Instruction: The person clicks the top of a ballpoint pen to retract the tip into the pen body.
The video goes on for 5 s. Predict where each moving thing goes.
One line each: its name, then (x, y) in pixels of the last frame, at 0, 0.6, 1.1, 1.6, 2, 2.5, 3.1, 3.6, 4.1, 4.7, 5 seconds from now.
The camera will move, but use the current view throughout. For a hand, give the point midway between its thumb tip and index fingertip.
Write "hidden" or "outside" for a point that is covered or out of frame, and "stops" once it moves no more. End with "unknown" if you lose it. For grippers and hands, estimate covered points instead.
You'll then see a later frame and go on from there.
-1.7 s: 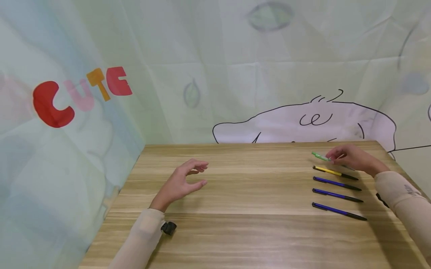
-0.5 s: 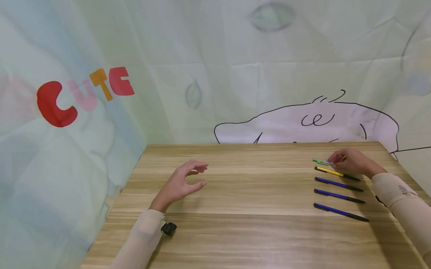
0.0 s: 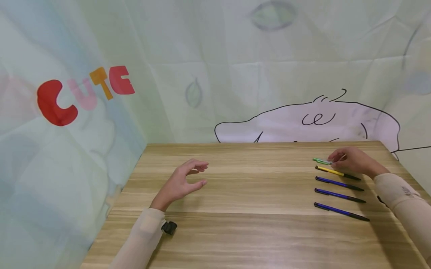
right hand: (319, 162) (322, 161) (322, 163) (321, 168) (320, 171) (320, 167) (320, 171) stops

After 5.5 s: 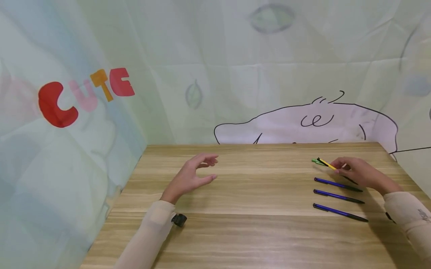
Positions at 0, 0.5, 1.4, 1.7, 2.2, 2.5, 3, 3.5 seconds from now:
yellow and black pen: (336, 170) (335, 168) (327, 166) (325, 167) (316, 168) (315, 168) (313, 167) (309, 169)
left hand: (210, 166) (216, 165) (228, 162) (232, 160) (239, 159) (242, 158) (248, 158) (253, 158)
right hand: (321, 169) (320, 166) (315, 162) (312, 164) (305, 166) (303, 166) (301, 167) (297, 167)

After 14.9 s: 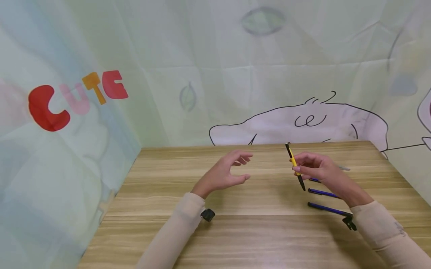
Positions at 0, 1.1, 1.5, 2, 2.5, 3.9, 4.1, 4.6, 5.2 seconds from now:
yellow and black pen: (295, 166) (319, 161) (324, 162) (327, 165) (327, 167) (327, 172) stops
left hand: (243, 166) (216, 166) (211, 166) (205, 167) (203, 169) stops
right hand: (285, 166) (307, 161) (312, 161) (315, 163) (313, 166) (314, 171) (315, 169) (317, 168) (317, 178)

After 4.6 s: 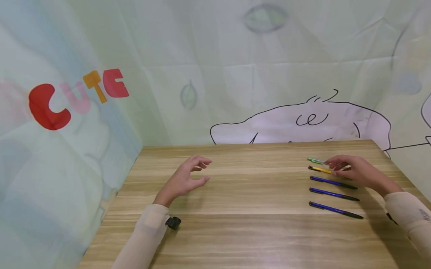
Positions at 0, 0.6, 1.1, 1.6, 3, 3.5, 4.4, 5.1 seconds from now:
right hand: (318, 167) (318, 177) (318, 180) (317, 180) (315, 181) (316, 180) (319, 178) (319, 175)

